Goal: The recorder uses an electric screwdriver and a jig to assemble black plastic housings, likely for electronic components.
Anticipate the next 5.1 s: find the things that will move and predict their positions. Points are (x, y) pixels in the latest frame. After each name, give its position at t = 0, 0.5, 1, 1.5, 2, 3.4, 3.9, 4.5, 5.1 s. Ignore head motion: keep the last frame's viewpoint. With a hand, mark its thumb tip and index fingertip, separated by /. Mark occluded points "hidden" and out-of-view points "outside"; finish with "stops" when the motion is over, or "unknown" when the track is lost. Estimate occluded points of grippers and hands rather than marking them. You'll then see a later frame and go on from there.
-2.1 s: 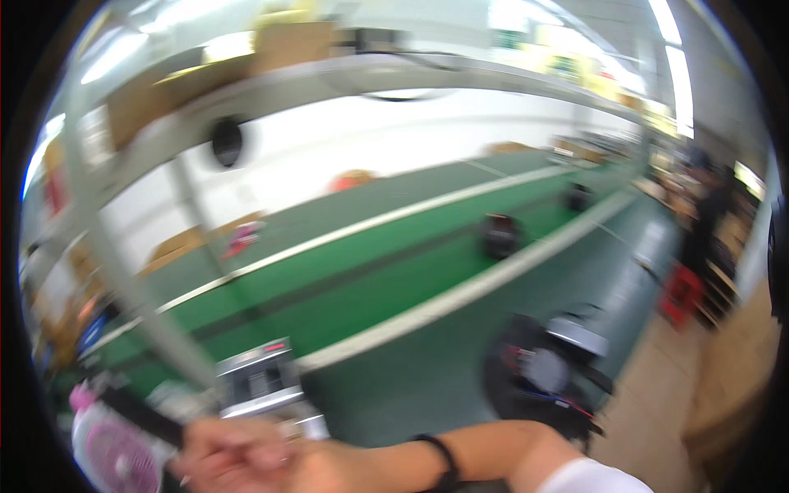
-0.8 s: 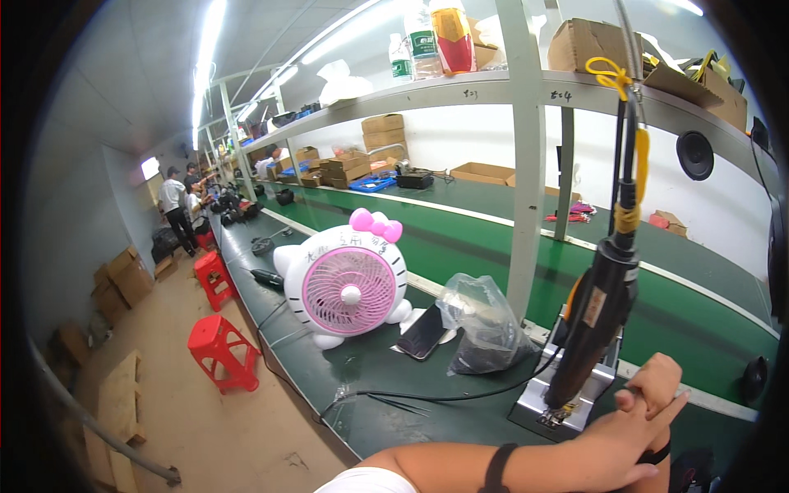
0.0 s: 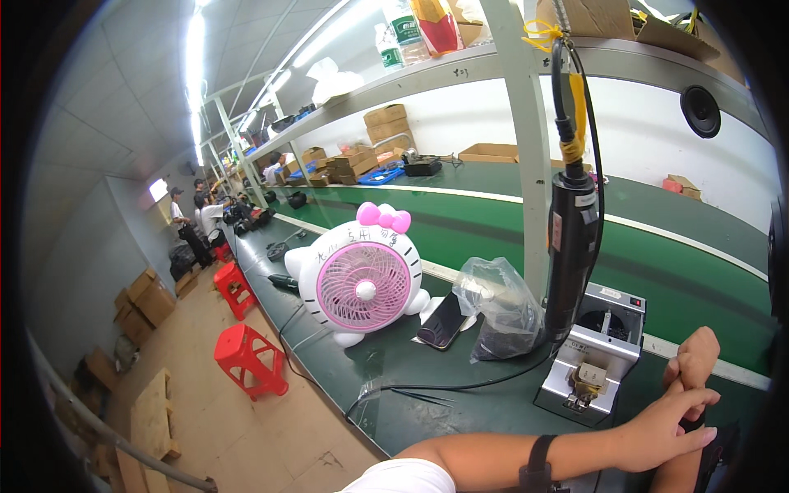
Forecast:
left hand: (703, 435)/(706, 395) (666, 461)/(720, 376) (678, 477)/(682, 433) (686, 476)/(698, 435) (703, 414)/(708, 322) (596, 415)/(733, 424) (581, 332)/(724, 380) (663, 375)/(714, 413) (651, 457)/(676, 461)
right hand: (670, 354)/(684, 362) (648, 378)/(675, 365) (645, 376)/(673, 362) (654, 367)/(674, 367) (669, 363)/(671, 350) (610, 445)/(615, 363) (629, 438)/(635, 354) (669, 434)/(672, 349) outside

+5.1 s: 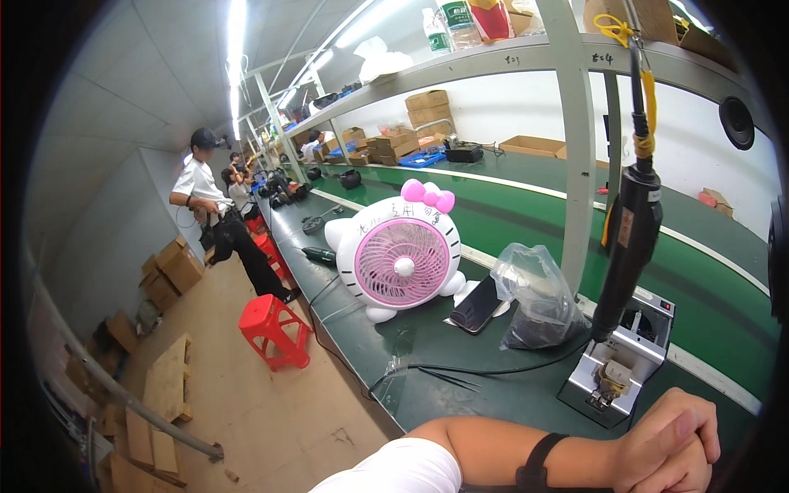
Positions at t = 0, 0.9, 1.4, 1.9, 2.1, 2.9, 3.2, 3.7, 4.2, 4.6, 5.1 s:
right hand: outside outside/(572, 491) (616, 465)/(684, 410) (650, 367)/(659, 376) (686, 343)/(676, 351) (727, 293)/(720, 320) (740, 284)/(724, 322) (756, 262)/(731, 294) (752, 249)/(735, 269) (753, 248)/(741, 256) (740, 246)/(734, 243)

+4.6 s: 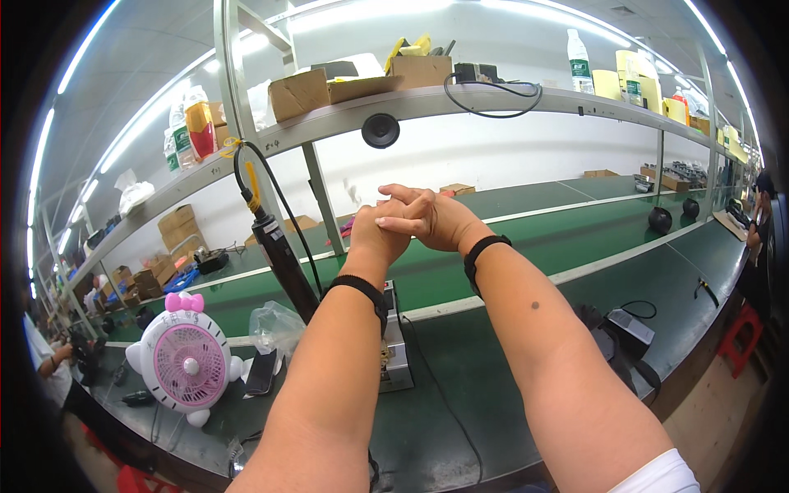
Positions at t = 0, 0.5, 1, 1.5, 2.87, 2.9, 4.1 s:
left hand: (401, 213)/(411, 198) (403, 218)/(412, 201) (394, 262)/(369, 257) (407, 293)/(387, 293) (389, 294)/(374, 288) (387, 295)/(372, 289) (374, 279)/(361, 278)
right hand: (408, 214)/(374, 230) (405, 222)/(378, 224) (438, 296)/(437, 265) (452, 310)/(458, 306) (442, 324)/(445, 320) stops

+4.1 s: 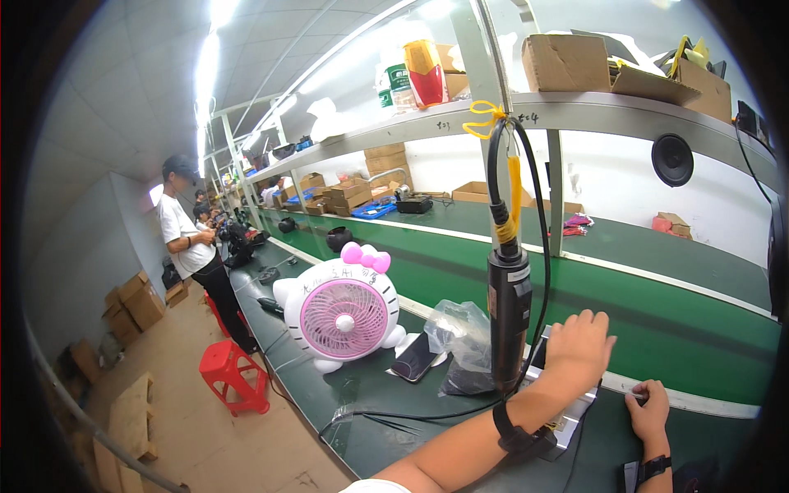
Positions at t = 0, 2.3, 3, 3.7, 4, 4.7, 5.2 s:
right hand: (632, 402)/(642, 395) (674, 393)/(681, 389) (670, 388)/(676, 383) (629, 408)/(638, 401) stops

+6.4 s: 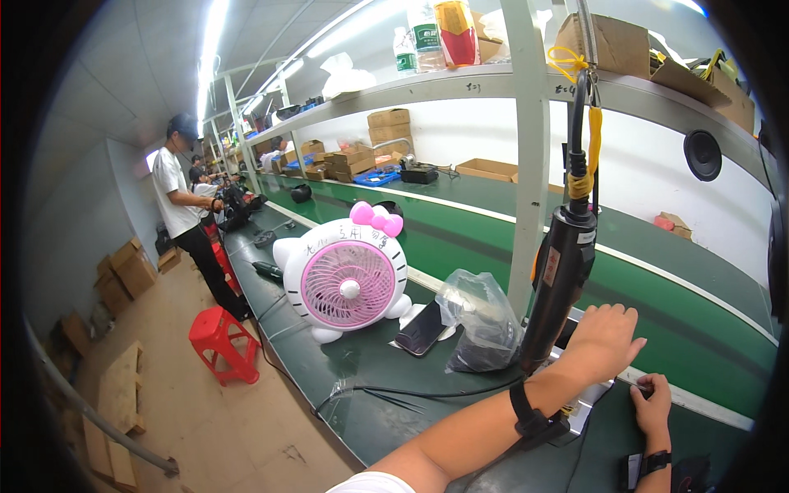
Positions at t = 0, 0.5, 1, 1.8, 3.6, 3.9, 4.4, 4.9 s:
right hand: (636, 392)/(644, 384) (634, 392)/(642, 384) (631, 396)/(639, 389) (636, 389)/(644, 382) (676, 420)/(680, 415) (680, 439)/(683, 431) (688, 426)/(689, 426) (677, 416)/(680, 414)

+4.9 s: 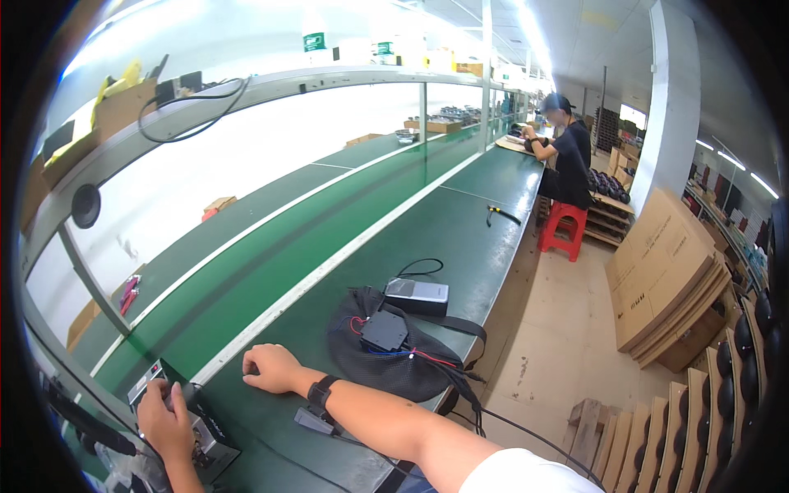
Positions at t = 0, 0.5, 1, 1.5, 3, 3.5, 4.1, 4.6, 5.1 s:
left hand: (172, 390)/(165, 390) (158, 430)/(145, 427) (151, 457)/(140, 458) (155, 456)/(141, 453) (193, 450)/(174, 437) unknown
right hand: (249, 380)/(252, 372) (224, 415)/(227, 406) (226, 438)/(228, 431) (229, 437)/(230, 428) (235, 426)/(245, 418) unknown

